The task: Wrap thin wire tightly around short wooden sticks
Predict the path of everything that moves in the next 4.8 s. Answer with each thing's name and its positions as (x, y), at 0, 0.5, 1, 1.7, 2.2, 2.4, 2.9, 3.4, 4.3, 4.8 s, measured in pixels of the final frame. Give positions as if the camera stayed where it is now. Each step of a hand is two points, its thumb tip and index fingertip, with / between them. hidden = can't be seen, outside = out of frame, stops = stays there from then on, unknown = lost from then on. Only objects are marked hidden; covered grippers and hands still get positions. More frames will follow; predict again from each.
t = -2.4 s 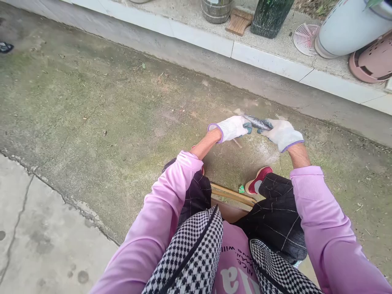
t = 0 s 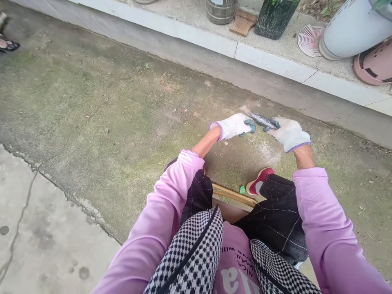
wooden stick with thick wire coil: (262, 121) (256, 139) (265, 113) (257, 137) (256, 138) (258, 139) (285, 108) (306, 94) (300, 90) (300, 92)
right hand: (264, 132)/(266, 128) (261, 151)/(259, 146) (264, 125)/(265, 120) (262, 145)/(263, 144) (263, 148)/(265, 147) (264, 147)/(267, 146) (279, 121)/(283, 116) (287, 112)/(295, 113) (277, 104)/(281, 108) (277, 104)/(284, 109)

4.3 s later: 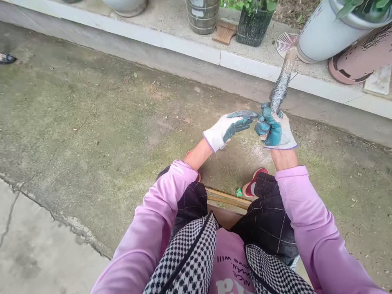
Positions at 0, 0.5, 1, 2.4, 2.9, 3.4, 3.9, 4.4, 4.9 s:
wooden stick with thick wire coil: (279, 93) (279, 95) (283, 94) (277, 101) (270, 104) (242, 144) (250, 132) (260, 115) (250, 132)
thin wooden stick with little wire: hidden hidden (224, 152) hidden hidden (222, 154) (212, 148) (211, 153) (211, 158)
left hand: (249, 118)/(253, 112) (250, 128)/(255, 119) (256, 128)/(253, 126) (240, 130)/(237, 134) (238, 140)/(238, 144) (233, 136)/(236, 139) (232, 130)/(236, 131) (239, 134)/(242, 135) (238, 134)/(234, 136)
right hand: (259, 107)/(265, 110) (260, 107)/(267, 111) (265, 109)/(268, 109) (264, 120)/(270, 116) (261, 121)/(267, 116) (253, 150)/(251, 149) unknown

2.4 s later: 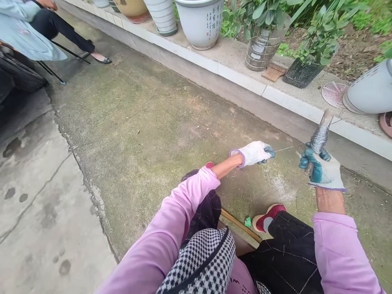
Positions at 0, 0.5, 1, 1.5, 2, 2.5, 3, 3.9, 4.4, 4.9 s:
wooden stick with thick wire coil: (318, 139) (309, 140) (269, 170) (281, 160) (298, 147) (279, 160) (286, 158) (288, 163) (273, 183) (288, 154)
thin wooden stick with little wire: hidden hidden (249, 173) (241, 165) (239, 169) (237, 173) (234, 161) (256, 176) (251, 165) (258, 174)
left hand: (273, 155)/(269, 159) (268, 164)/(267, 168) (265, 159)/(266, 163) (265, 154)/(269, 155) (270, 159)/(272, 160) (270, 158)/(265, 159) (267, 152)/(266, 153) (275, 177)/(279, 182) (262, 152)/(265, 155) (270, 170)/(273, 174)
right hand: (301, 153)/(307, 151) (297, 152)/(303, 150) (279, 179)/(277, 177) unknown

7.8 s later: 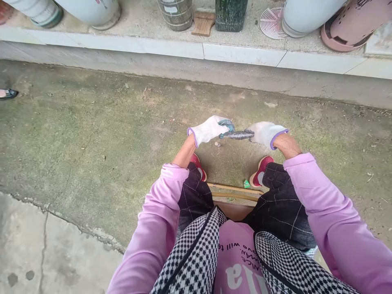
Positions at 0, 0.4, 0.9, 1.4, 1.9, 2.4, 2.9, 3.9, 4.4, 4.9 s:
wooden stick with thick wire coil: (239, 135) (236, 141) (236, 115) (231, 113) (236, 109) (236, 140) (238, 111) (238, 141) (237, 106) (242, 114)
thin wooden stick with little wire: (217, 145) (217, 144) (219, 145) (225, 144) (223, 142) (221, 139) (219, 137) (226, 140) (229, 141) (219, 143)
left hand: (228, 130)/(231, 133) (225, 126)/(227, 127) (237, 127)/(233, 133) (237, 116)/(231, 124) (240, 131)/(240, 131) (224, 134)/(225, 136) (233, 127)/(231, 131) (222, 126)/(225, 129) (229, 129)/(234, 131) (230, 132)/(232, 133)
right hand: (252, 140)/(250, 139) (247, 150)/(249, 147) (240, 126)/(239, 123) (234, 129)/(236, 129) (242, 121)/(242, 119) (249, 144)/(250, 144) (243, 130)/(244, 125) (250, 146)/(250, 146) (239, 123)/(242, 121) (252, 123)/(253, 120)

